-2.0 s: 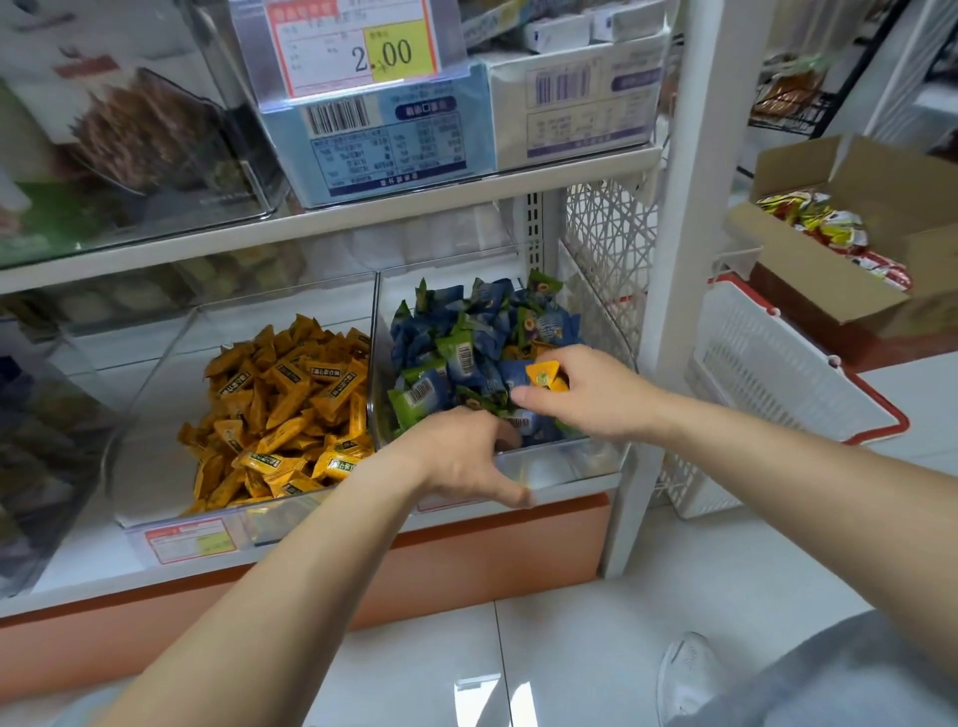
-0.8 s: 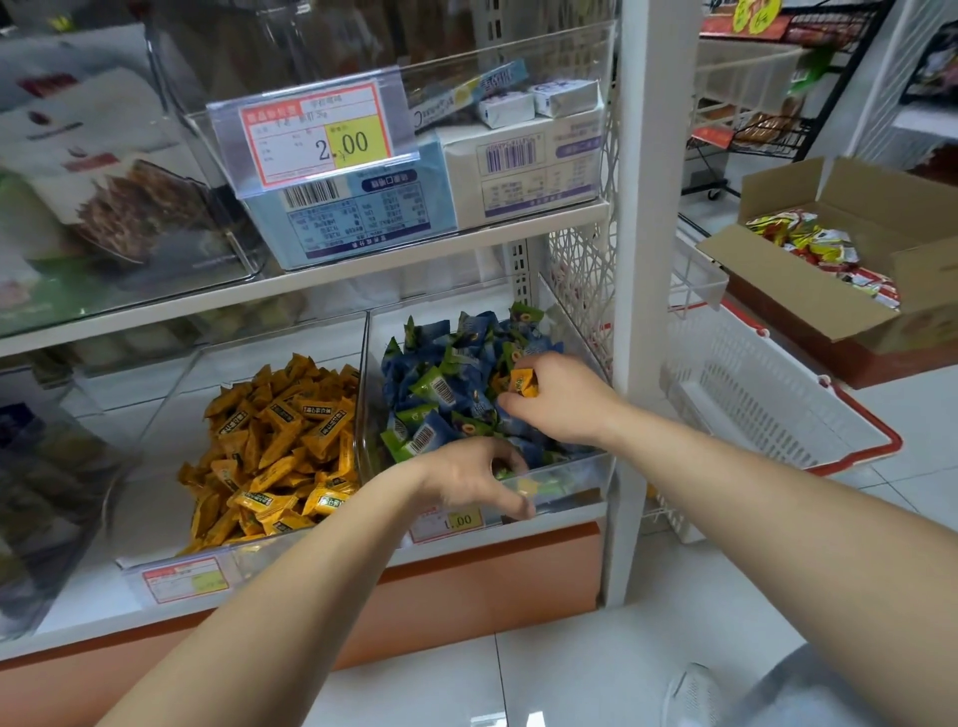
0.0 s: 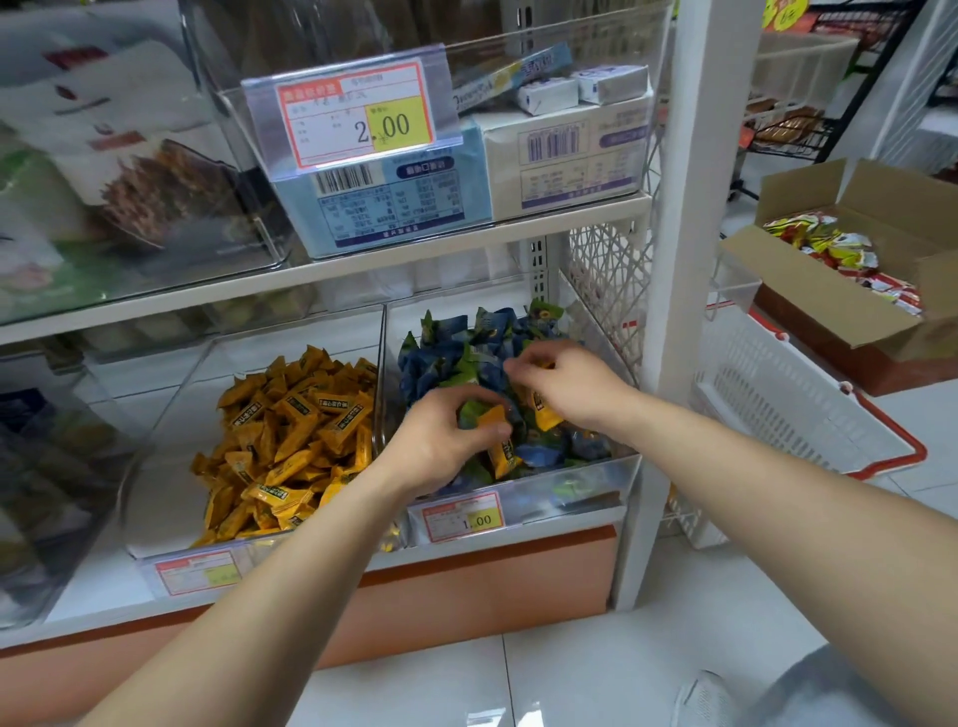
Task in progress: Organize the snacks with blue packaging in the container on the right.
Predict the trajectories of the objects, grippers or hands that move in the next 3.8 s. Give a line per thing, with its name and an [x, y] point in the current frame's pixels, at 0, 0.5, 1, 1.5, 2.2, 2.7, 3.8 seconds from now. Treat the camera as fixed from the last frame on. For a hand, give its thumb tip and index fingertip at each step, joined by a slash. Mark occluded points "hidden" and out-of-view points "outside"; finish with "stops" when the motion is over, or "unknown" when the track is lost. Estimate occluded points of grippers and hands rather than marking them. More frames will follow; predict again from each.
yellow snack packets: [543, 411] [514, 391] [503, 400] [493, 397] hidden hidden hidden
yellow snack packets: [497, 438] [464, 411] [459, 369] [412, 377] [252, 395] hidden hidden
yellow snack packets: hidden hidden hidden hidden [524, 389] [530, 387] [505, 355]
left hand: [509, 421]/[509, 405] [447, 369]/[456, 358] [449, 350]/[456, 368] [406, 364]/[404, 363] [264, 383]/[256, 362] [485, 424]/[479, 391] [480, 361]/[484, 333]
right hand: [503, 358]/[512, 382] [487, 356]/[477, 350] [478, 358]/[465, 358] [478, 359]/[477, 343] [312, 392]/[327, 338] [539, 398]/[531, 364] [486, 381]/[502, 354]

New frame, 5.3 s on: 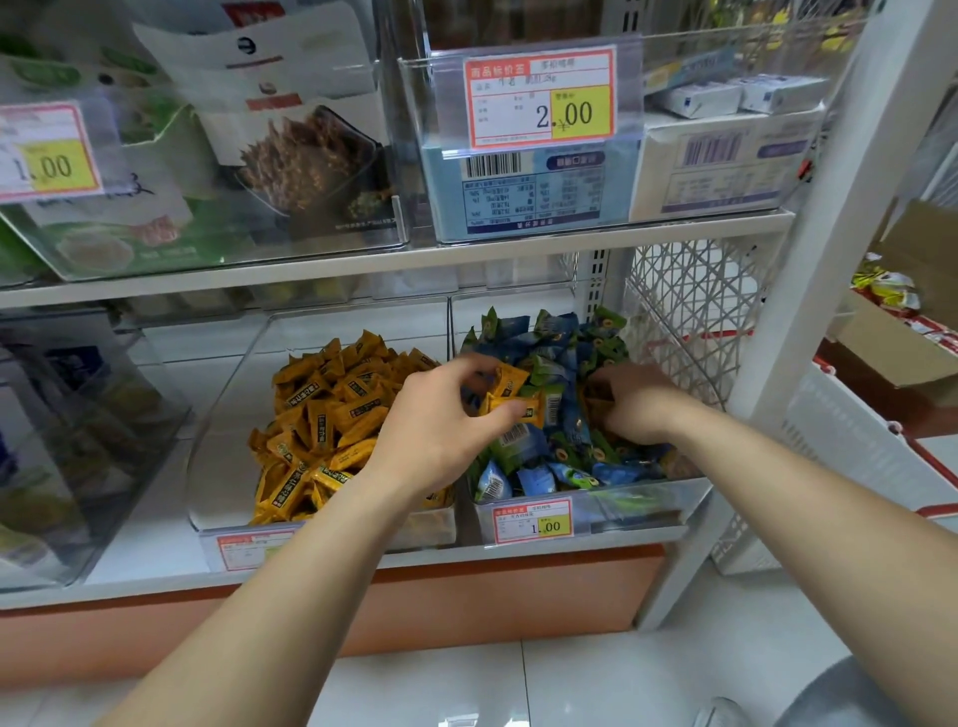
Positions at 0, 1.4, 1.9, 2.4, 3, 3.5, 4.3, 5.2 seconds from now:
yellow snack packets: [512, 394] [393, 346] [335, 370] hidden hidden hidden hidden hidden
yellow snack packets: hidden hidden hidden hidden [589, 406] [585, 413] [570, 367] [449, 357]
left hand: [525, 398]/[499, 358] [376, 333]/[365, 334] [351, 370]/[342, 353] [567, 416]/[566, 370] [567, 446]/[562, 421] [573, 447]/[564, 415] [582, 391]/[563, 319] [476, 358]/[456, 331]
right hand: [600, 415]/[588, 392] [416, 309]/[405, 299] [416, 353]/[415, 337] [603, 393]/[590, 393] [559, 430]/[553, 392] [559, 434]/[556, 422] [567, 347]/[561, 340] [458, 343]/[460, 331]

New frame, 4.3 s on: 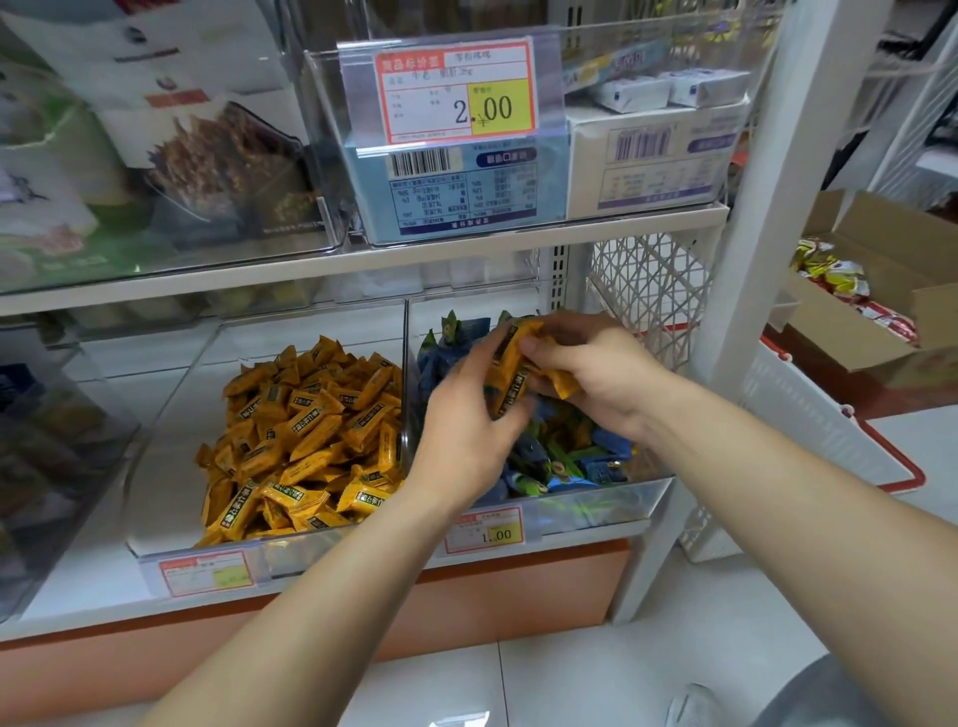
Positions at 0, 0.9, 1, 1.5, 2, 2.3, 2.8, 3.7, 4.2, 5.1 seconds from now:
yellow snack packets: [522, 367] [398, 363] [369, 361] [361, 382] hidden hidden hidden hidden hidden hidden
yellow snack packet: hidden hidden hidden hidden hidden [563, 398] [486, 400] [483, 419] [462, 395] [457, 382]
left hand: [535, 391]/[513, 318] [425, 362]/[404, 335] [407, 369]/[365, 327] [372, 382]/[357, 346] [548, 457]/[539, 434] [543, 435]/[519, 428] [490, 397]/[482, 380] [491, 410]/[483, 395] [465, 394]/[460, 376] [461, 384]/[450, 356]
right hand: [519, 347]/[513, 340] [407, 348]/[408, 335] [382, 350]/[386, 337] [499, 353]/[500, 343] [565, 442]/[567, 424] [568, 382]/[556, 375] [525, 419]/[535, 403] [513, 424]/[520, 384] [507, 363]/[506, 372] [512, 391]/[503, 368]

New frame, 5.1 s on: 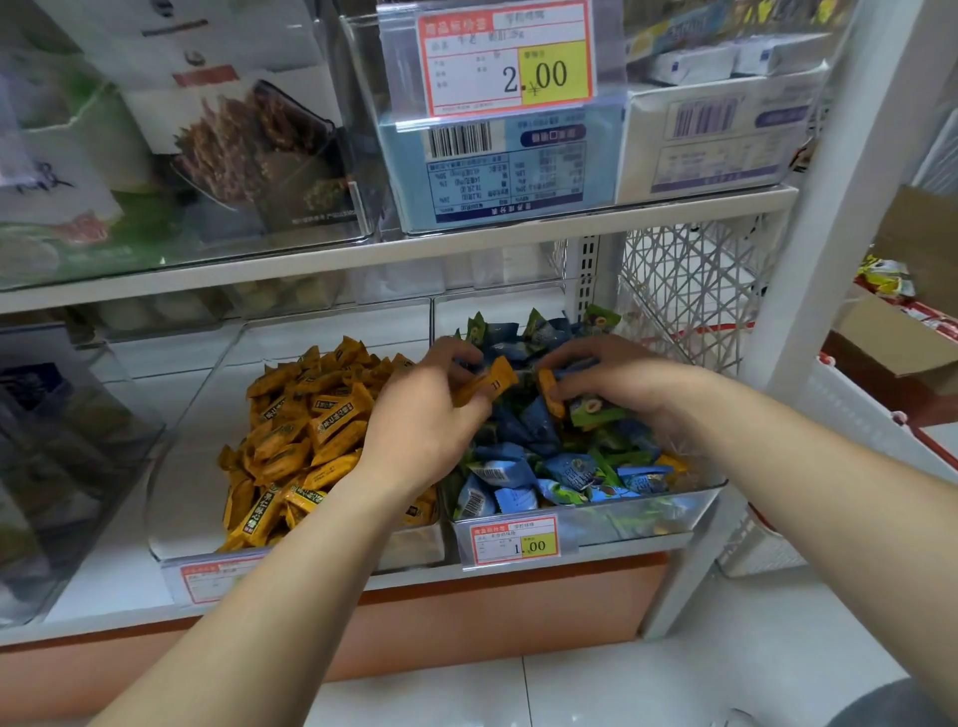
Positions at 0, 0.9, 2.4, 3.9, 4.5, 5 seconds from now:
yellow snack packet: [488, 382] [465, 346] [342, 383] hidden hidden hidden
left hand: [492, 384]/[480, 356] [473, 352]/[479, 319] [367, 403]/[353, 353] [526, 454]/[508, 440] [525, 458]/[511, 444] [523, 455]/[508, 448]
right hand: [544, 392]/[535, 369] [528, 403]/[513, 363] [536, 340]/[532, 334] [581, 408]/[587, 412] [528, 449]/[532, 382] [524, 461]/[518, 433]

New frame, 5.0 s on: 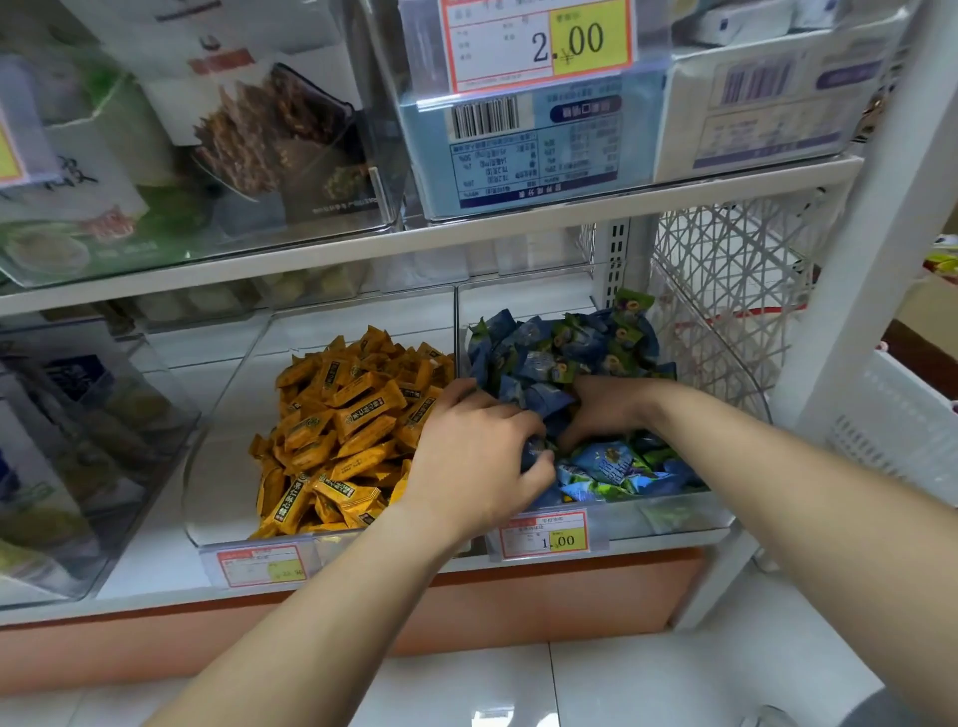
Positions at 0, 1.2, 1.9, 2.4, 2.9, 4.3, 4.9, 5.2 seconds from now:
yellow snack packets: hidden [578, 391] [544, 360] [507, 323] [460, 333] hidden hidden hidden
yellow snack packet: hidden hidden [596, 443] [596, 443] [596, 443] [540, 358] hidden hidden
left hand: [551, 448]/[534, 440] [551, 407]/[524, 387] [562, 385]/[529, 376] [509, 316]/[481, 300] [483, 311]/[441, 293] [549, 358]/[535, 332] [543, 383]/[533, 361] [736, 455]/[711, 401]
right hand: [551, 453]/[545, 424] [568, 396]/[554, 381] [565, 371]/[545, 358] [533, 335]/[523, 333] [490, 360]/[483, 335] [564, 352]/[561, 337] [795, 447]/[805, 454] [752, 446]/[799, 381]

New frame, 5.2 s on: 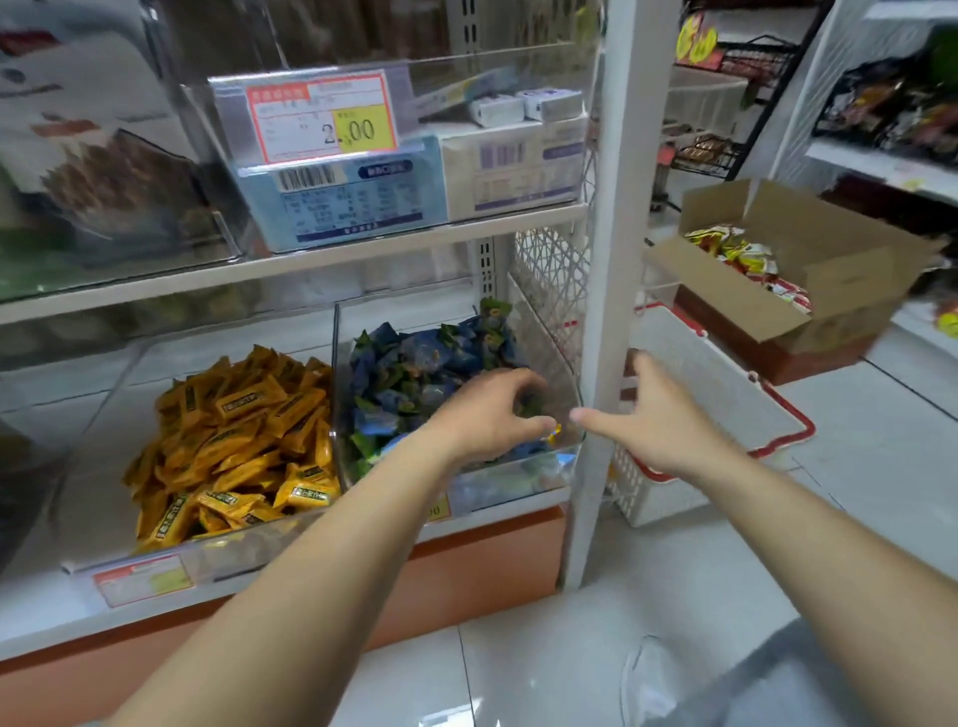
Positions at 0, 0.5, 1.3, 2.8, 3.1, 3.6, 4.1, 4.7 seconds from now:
blue snack packet: hidden [508, 436] [528, 426] [531, 433] hidden hidden hidden hidden
yellow snack packet: [552, 432] [552, 432] hidden [606, 423] [608, 418] [612, 421] [607, 421] [505, 362]
yellow snack packets: hidden hidden hidden hidden [531, 439] [540, 428] [532, 435] [467, 377]
left hand: [558, 424]/[546, 385] [473, 407]/[448, 401] [526, 414]/[529, 406] [536, 436]/[534, 428] [493, 406]/[505, 407] [556, 447]/[545, 428] [561, 423]/[556, 418] [453, 338]/[470, 339]
right hand: [566, 416]/[603, 364] [572, 423]/[592, 364] [572, 422]/[591, 362] [594, 429]/[615, 420] [597, 424]/[616, 417] [599, 426]/[618, 418] [594, 428]/[613, 420] [516, 377]/[511, 357]

